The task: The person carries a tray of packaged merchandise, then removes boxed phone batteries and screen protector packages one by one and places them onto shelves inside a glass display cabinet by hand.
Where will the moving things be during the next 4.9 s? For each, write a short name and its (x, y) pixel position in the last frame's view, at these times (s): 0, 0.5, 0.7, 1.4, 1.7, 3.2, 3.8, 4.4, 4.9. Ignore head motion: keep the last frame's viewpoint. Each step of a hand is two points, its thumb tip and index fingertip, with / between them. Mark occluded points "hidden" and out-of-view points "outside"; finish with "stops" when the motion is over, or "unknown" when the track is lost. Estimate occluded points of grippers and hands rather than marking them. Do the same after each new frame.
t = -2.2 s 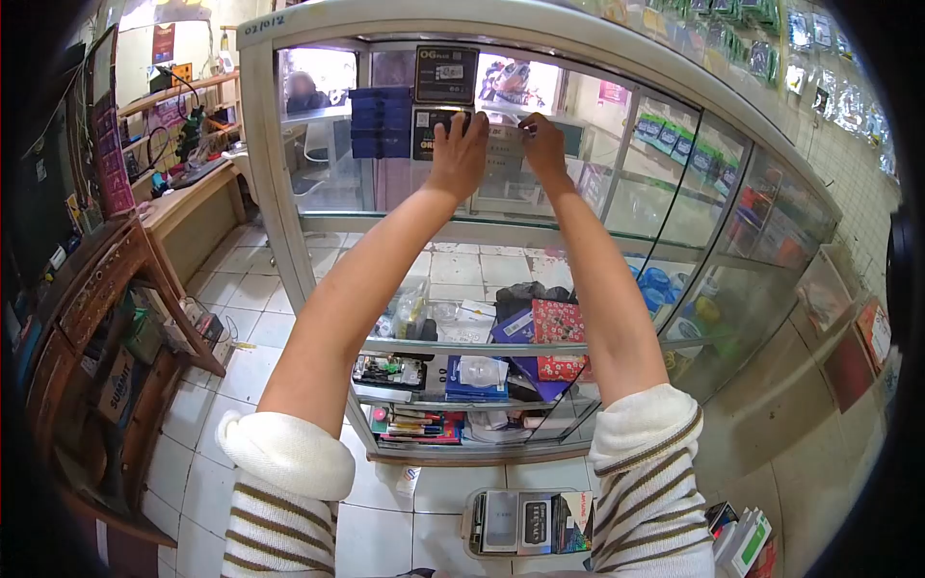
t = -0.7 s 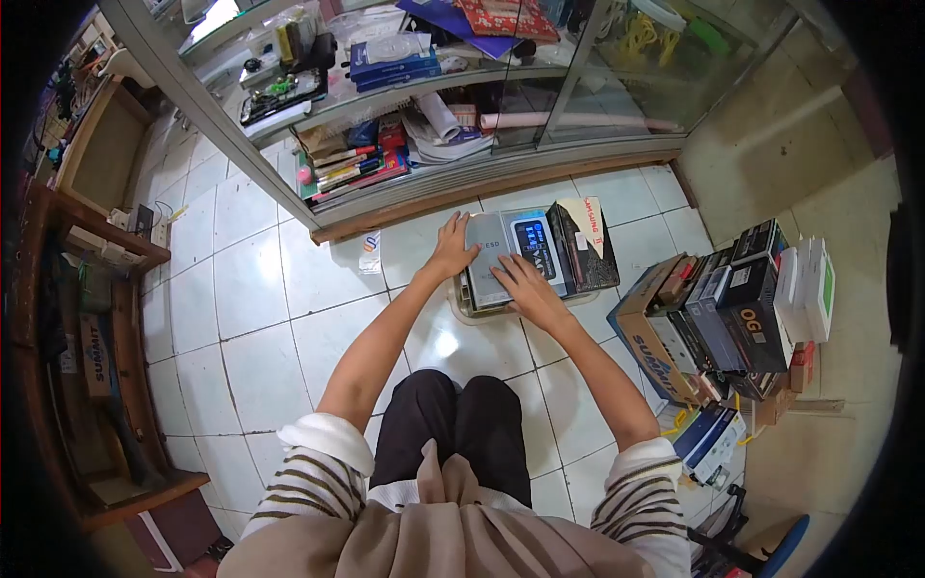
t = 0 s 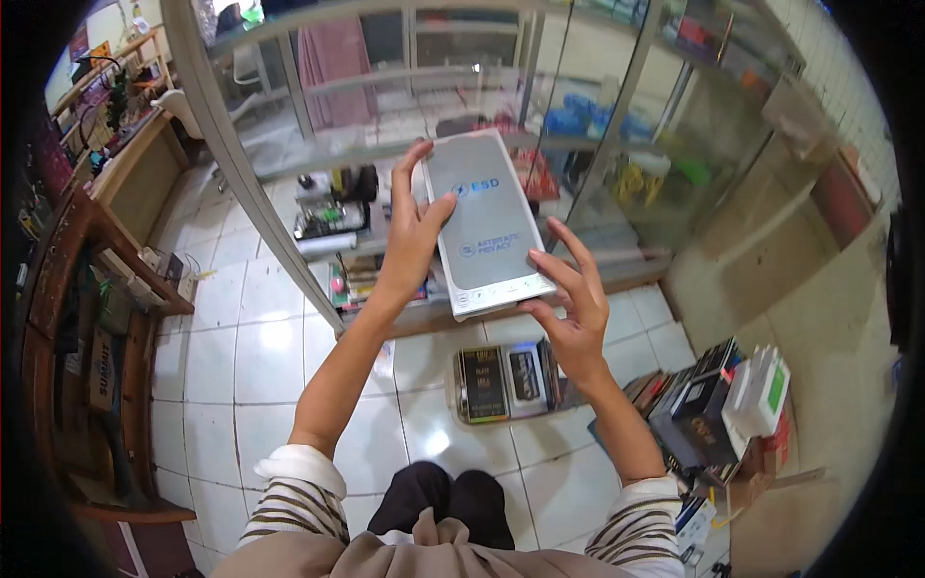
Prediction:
white ESD screen protector box: (484, 221) outside outside outside outside hidden hidden hidden outside
silver holographic screen protector box: (523, 377) (523, 377) (523, 377) (523, 377) (523, 377) (523, 377) (524, 375) (519, 307) outside
left hand: (452, 196)/(427, 142) outside outside outside outside (486, 291)/(491, 278) (510, 368)/(500, 336) (481, 275)/(475, 253) outside
right hand: (515, 306)/(530, 256) outside outside outside outside (518, 298)/(509, 287) (529, 400)/(525, 382) (549, 346)/(564, 314) (534, 11)/outside

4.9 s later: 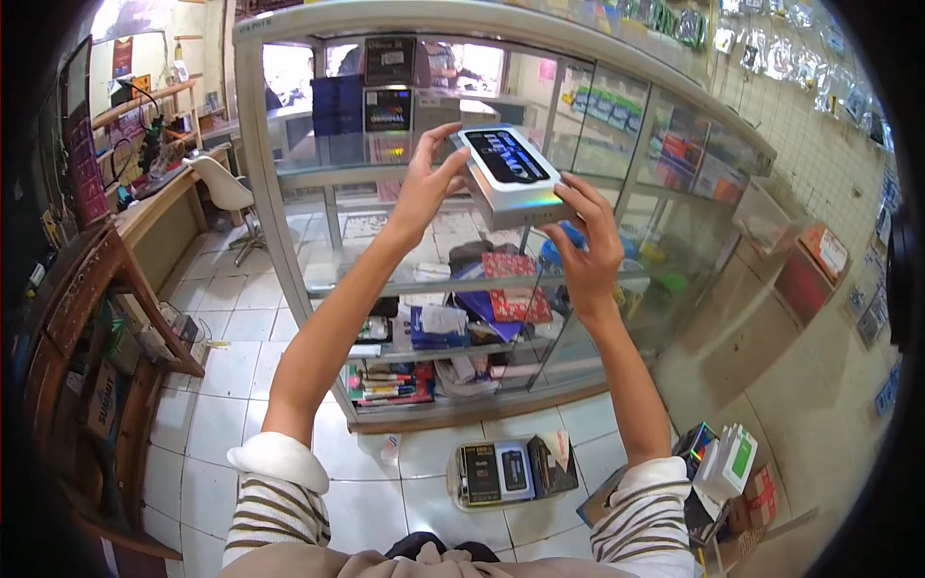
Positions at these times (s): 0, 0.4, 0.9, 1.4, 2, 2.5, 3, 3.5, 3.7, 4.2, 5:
silver holographic screen protector box: (509, 173) (469, 93) (439, 94) stops
black OG box with cream label: (552, 464) (552, 464) (552, 464) (552, 464) (552, 464) (552, 464) (552, 457) (565, 451) (561, 432) (530, 155) (524, 133)
left hand: (466, 148)/(456, 127) (435, 92)/(431, 86) (421, 100)/(422, 79) (416, 127)/(430, 88) (438, 154)/(427, 120) (520, 418)/(526, 403) (542, 469)/(529, 448) (554, 482)/(544, 443) (554, 486)/(546, 434) (531, 250)/(487, 130) (509, 154)/(514, 102)
right hand: (541, 226)/(559, 187) (477, 116)/(492, 97) (454, 99)/(460, 85) (458, 109)/(460, 93) (460, 148)/(452, 126) (541, 423)/(537, 410) (537, 488)/(568, 462) (560, 481)/(593, 461) (557, 474)/(600, 449) (518, 187)/(584, 153) (516, 131)/(535, 100)

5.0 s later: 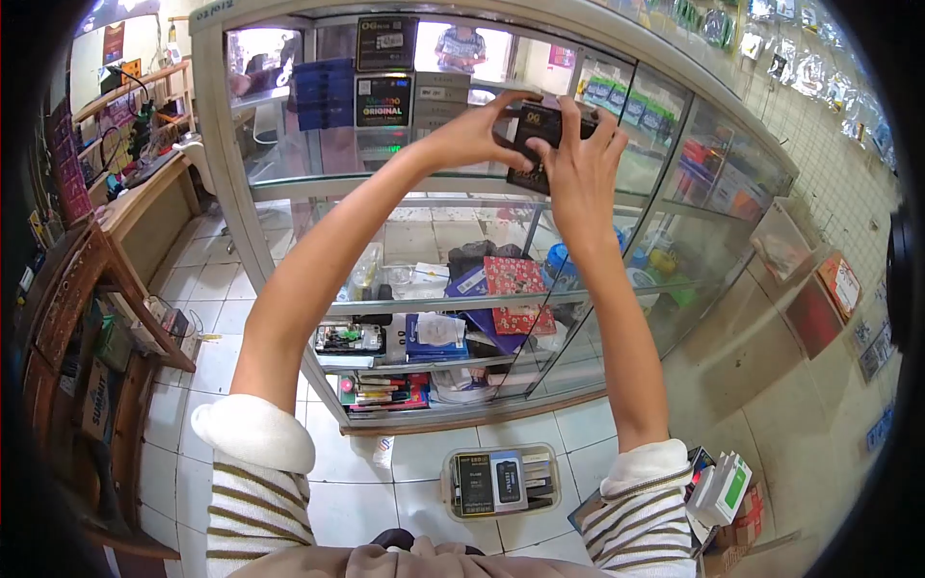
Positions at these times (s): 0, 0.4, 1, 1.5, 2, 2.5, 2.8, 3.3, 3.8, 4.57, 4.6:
black OG box with cream label: (546, 142) (554, 129) (532, 113) stops
silver holographic screen protector box: (507, 481) (507, 481) (507, 481) (507, 481) (507, 481) (508, 481) (507, 480) (512, 478) (531, 384) (444, 71) (444, 70)
left hand: (528, 168)/(535, 101) (541, 150)/(538, 92) (523, 129)/(518, 82) (519, 122)/(514, 80) (528, 201)/(532, 163) (497, 488)/(500, 466) (498, 513)/(500, 478) (502, 501)/(516, 481) (506, 432)/(532, 422) (429, 91)/(442, 65) (429, 90)/(440, 65)
right hand: (538, 140)/(565, 104) (551, 126)/(559, 102) (543, 122)/(544, 92) (530, 123)/(538, 87) (543, 202)/(535, 178) (510, 493)/(512, 473) (508, 512)/(513, 482) (522, 492)/(526, 479) (544, 446)/(561, 421) (463, 77)/(471, 70) (461, 76)/(469, 69)

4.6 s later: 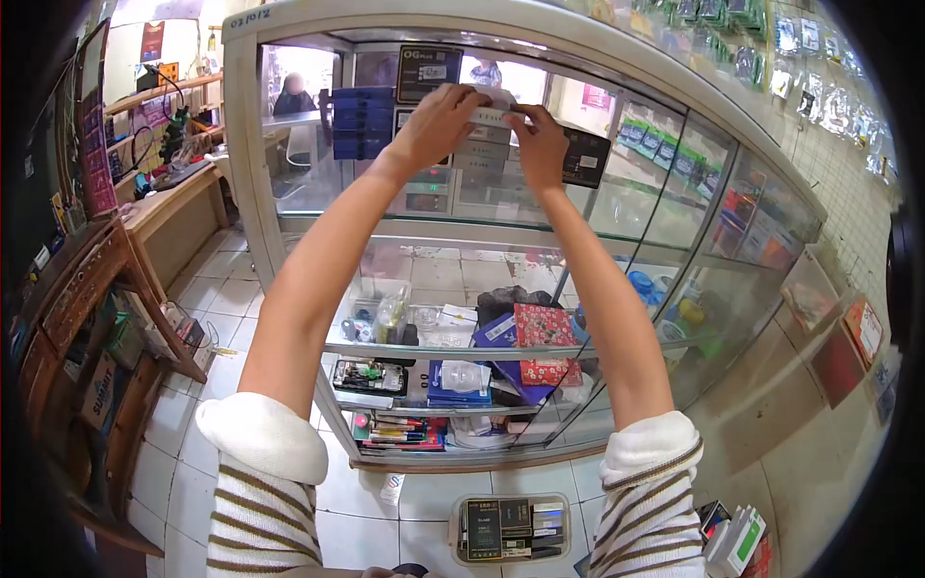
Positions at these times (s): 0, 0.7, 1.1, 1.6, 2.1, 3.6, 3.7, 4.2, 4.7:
black and gold ESD glass box: (481, 529) (481, 529) (481, 529) (481, 529) (483, 530) (382, 180) (377, 182) (342, 180) (335, 186)
left hand: (472, 128)/(486, 103) (463, 145)/(477, 101) (471, 179)/(467, 134) (516, 481)/(521, 473) (479, 515)/(479, 495) (385, 170)/(353, 153) (381, 173)/(350, 156) (337, 203)/(336, 181) (313, 204)/(315, 190)
right hand: (506, 116)/(515, 108) (495, 110)/(502, 91) (502, 165)/(505, 143) (538, 494)/(534, 487) (479, 547)/(494, 523) (397, 161)/(393, 161) (391, 160)/(387, 160) (352, 199)/(356, 171) (327, 205)/(340, 170)

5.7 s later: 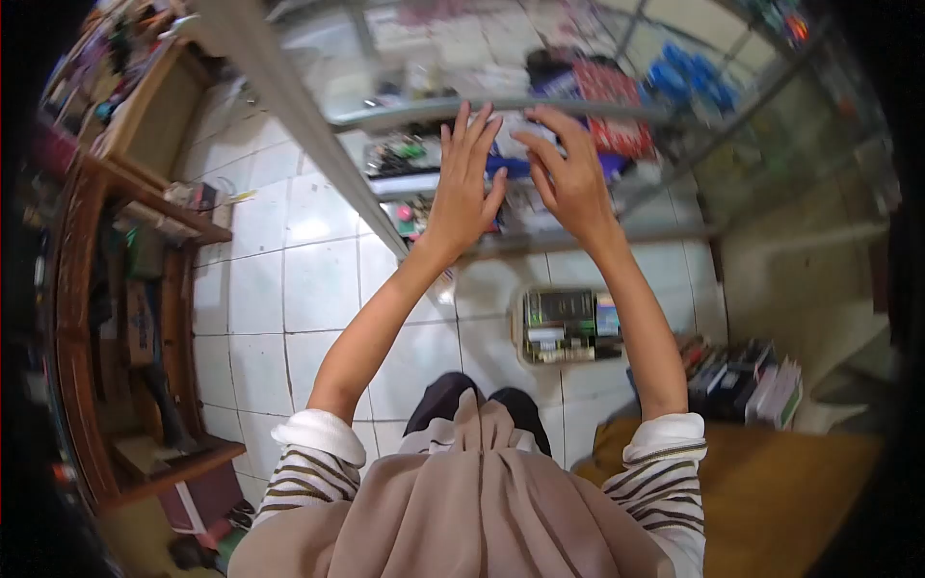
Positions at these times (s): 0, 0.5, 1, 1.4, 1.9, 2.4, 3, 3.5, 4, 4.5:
black and gold ESD glass box: (559, 306) (558, 306) (562, 307) (604, 273) outside outside outside outside outside hidden
left hand: (499, 170)/(497, 114) (537, 329)/(528, 299) (551, 323)/(532, 300) (559, 302)/(544, 269) (474, 49)/outside outside outside outside outside (551, 267)/(559, 244)
right hand: (535, 153)/(528, 130) (573, 321)/(588, 303) (588, 312)/(599, 291) (646, 276)/(664, 254) unknown

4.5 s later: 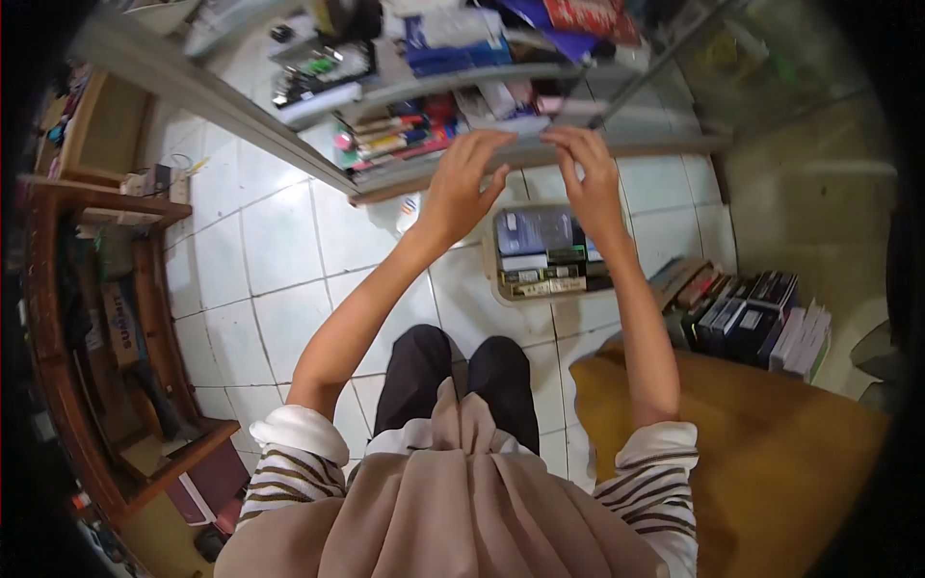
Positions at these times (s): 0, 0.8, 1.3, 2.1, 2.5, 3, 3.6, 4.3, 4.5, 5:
blue and white screen protector box: (523, 262) (527, 259) (526, 265) (549, 216) hidden hidden hidden hidden hidden hidden
left hand: (505, 172)/(511, 139) (509, 267)/(517, 254) (497, 273)/(517, 257) (530, 179)/(522, 118) unknown
right hand: (564, 152)/(550, 137) (537, 264)/(536, 250) (548, 271)/(535, 257) (594, 190)/(589, 156) unknown

